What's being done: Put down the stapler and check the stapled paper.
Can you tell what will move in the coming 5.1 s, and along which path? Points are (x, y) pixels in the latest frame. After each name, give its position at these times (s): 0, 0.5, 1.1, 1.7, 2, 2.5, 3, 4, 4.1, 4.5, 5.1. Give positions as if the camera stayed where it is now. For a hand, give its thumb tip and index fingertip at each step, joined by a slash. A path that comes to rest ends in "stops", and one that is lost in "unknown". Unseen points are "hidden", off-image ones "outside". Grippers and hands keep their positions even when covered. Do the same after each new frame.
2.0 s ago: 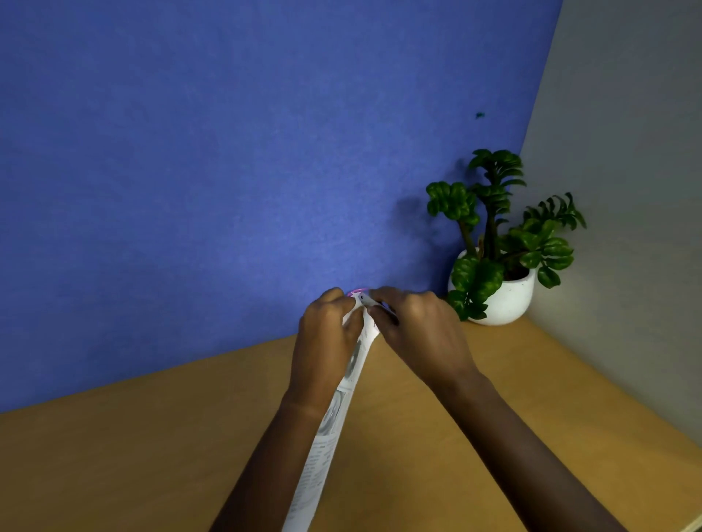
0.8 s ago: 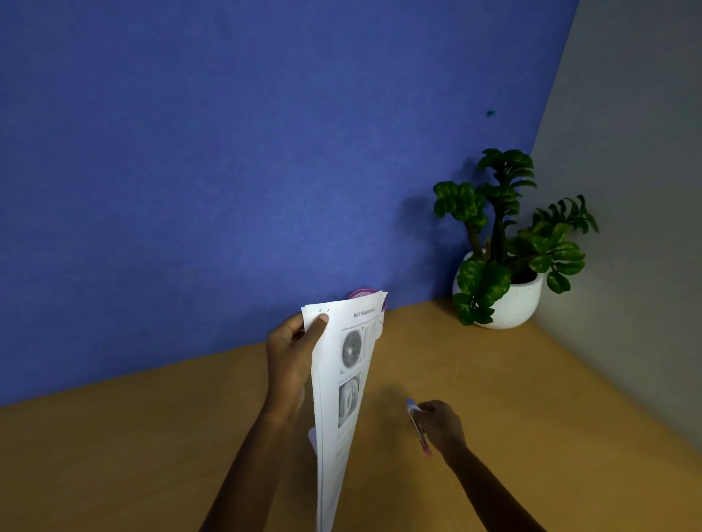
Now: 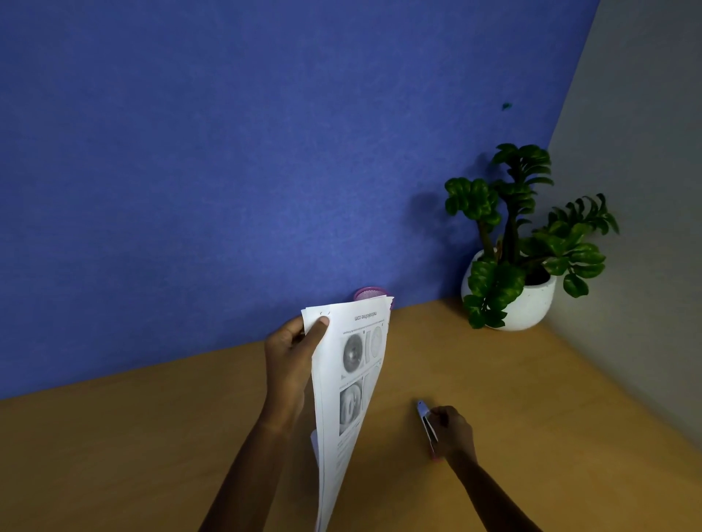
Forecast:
printed paper sheets: (346, 395) (351, 392) (365, 386) (374, 367) (364, 362) (363, 362) (361, 347) (362, 359) (362, 359) (355, 331) (328, 360)
left hand: (326, 319)/(329, 320) (333, 318)/(337, 324) (352, 293)/(340, 266) (342, 278)/(348, 292) (346, 290)/(355, 296) (354, 294)/(359, 291) (352, 292)/(356, 288) (344, 293)/(350, 292) (345, 293)/(349, 292) (336, 288)/(341, 287) (273, 336)/(271, 340)
right hand: (430, 417)/(432, 416) (414, 379)/(412, 369) (376, 321)/(360, 300) (398, 280)/(385, 271) (368, 292)/(364, 292) (363, 287)/(357, 292) (359, 284)/(355, 291) (352, 288)/(346, 295) (353, 288)/(345, 296) (359, 283)/(347, 290) (369, 337)/(369, 348)

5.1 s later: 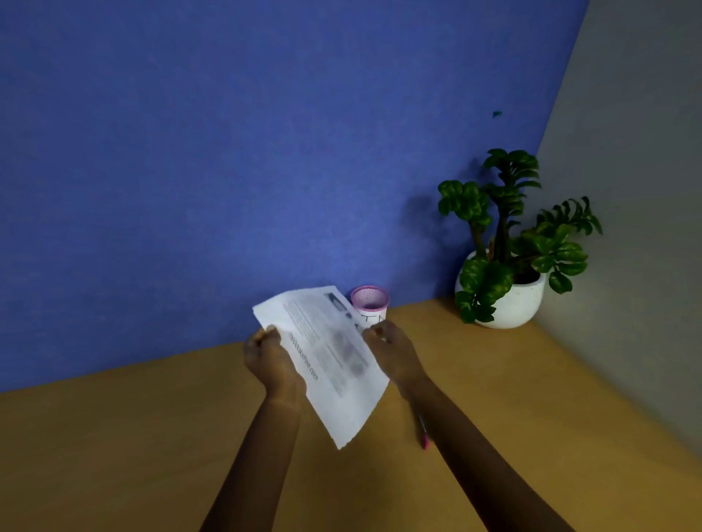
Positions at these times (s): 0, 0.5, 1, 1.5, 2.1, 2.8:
printed paper sheets: (326, 353) (340, 403) (346, 414) stops
left hand: (274, 327)/(273, 330) (282, 430)/(271, 434) (303, 423)/(278, 401) (316, 399)/(311, 382) (323, 410)/(321, 386) (296, 418)/(271, 405)
right hand: (365, 329)/(365, 338) (359, 423)/(363, 429) (363, 430)/(368, 429) (385, 332)/(388, 333) (382, 296)/(382, 300) (377, 431)/(382, 418)

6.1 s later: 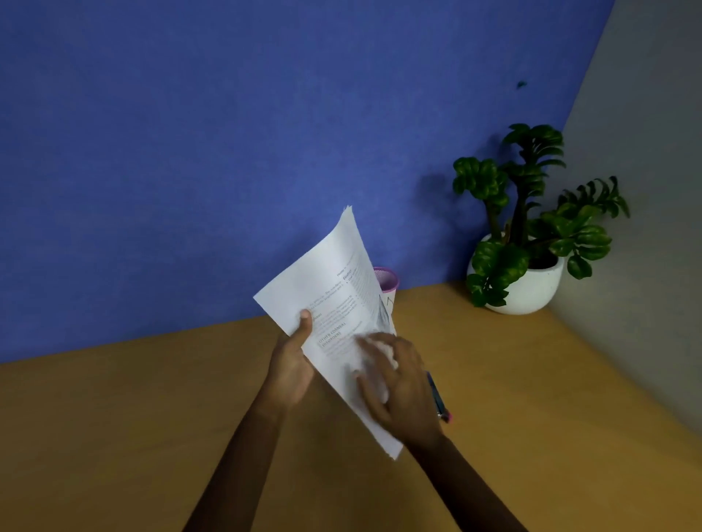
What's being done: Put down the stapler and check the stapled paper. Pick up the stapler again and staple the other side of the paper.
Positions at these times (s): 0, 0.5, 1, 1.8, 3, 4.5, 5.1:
printed paper sheets: (338, 318) (351, 338) (364, 340) (363, 332) (356, 348) (346, 352) (344, 359)
pink and blue stapler: (438, 399) (438, 399) (438, 399) (438, 399) (438, 399) (431, 257) (382, 266)
left hand: (316, 303)/(329, 297) (306, 298)/(321, 286) (309, 311)/(321, 294) (322, 331)/(331, 313) (320, 314)/(324, 313) (326, 295)/(327, 293) (340, 294)/(333, 293)
right hand: (355, 367)/(358, 334) (412, 339)/(407, 332) (424, 334)/(422, 330) (421, 344)/(419, 337) (441, 375)/(428, 362) (427, 265)/(420, 256) (375, 275)/(368, 229)

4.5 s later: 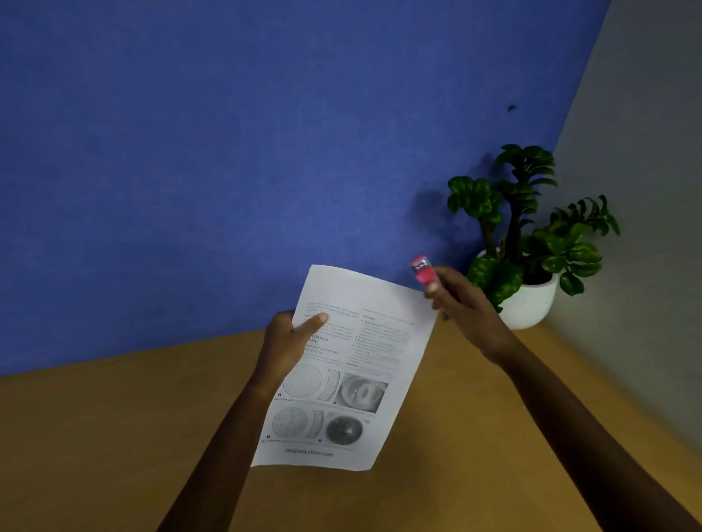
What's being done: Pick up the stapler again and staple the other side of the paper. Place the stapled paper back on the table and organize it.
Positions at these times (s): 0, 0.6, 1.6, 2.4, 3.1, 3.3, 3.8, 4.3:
printed paper sheets: (342, 367) (340, 375) (327, 380) (322, 377) (341, 363) (345, 364) (341, 367) (334, 365)
pink and blue stapler: (426, 274) (377, 283) (374, 298) (388, 282) (428, 419) (433, 426) (444, 445) (444, 445)
left hand: (323, 311)/(324, 309) (337, 310)/(330, 308) (343, 315)/(333, 306) (329, 304)/(320, 305) (298, 305)/(299, 300) (301, 307)/(303, 304) (297, 310)/(300, 305) (273, 369)/(279, 360)
right hand: (422, 281)/(414, 272) (371, 292)/(363, 247) (377, 295)/(361, 263) (385, 297)/(391, 266) (423, 417)/(434, 409) (438, 446)/(434, 433) (426, 365)/(398, 374) (381, 384)/(380, 375)

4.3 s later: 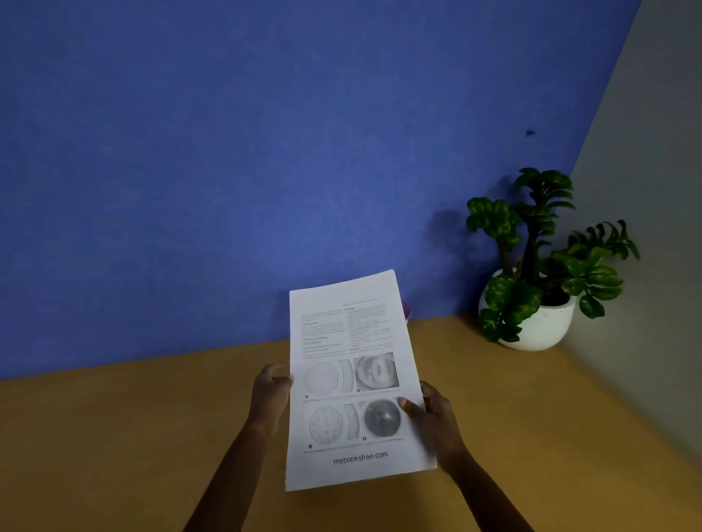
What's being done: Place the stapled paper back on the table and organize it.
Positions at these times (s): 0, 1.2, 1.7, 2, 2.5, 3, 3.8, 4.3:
printed paper sheets: (351, 378) (301, 399) stops
pink and blue stapler: (458, 467) (458, 467) (458, 467) (438, 446) (427, 440) (371, 391) (362, 386) (362, 386)
left hand: (292, 379)/(297, 371) (245, 422)/(256, 425) (271, 430)/(258, 413) (296, 426)/(282, 402) (301, 427)/(286, 403) (300, 405)/(288, 397) (306, 409)/(291, 400) (340, 426)/(328, 413)
right hand: (399, 400)/(397, 390) (350, 402)/(350, 392) (381, 416)/(381, 397) (422, 472)/(436, 441) (423, 455)/(434, 426) (366, 392)/(378, 373) (369, 385)/(380, 369) (397, 428)/(412, 404)

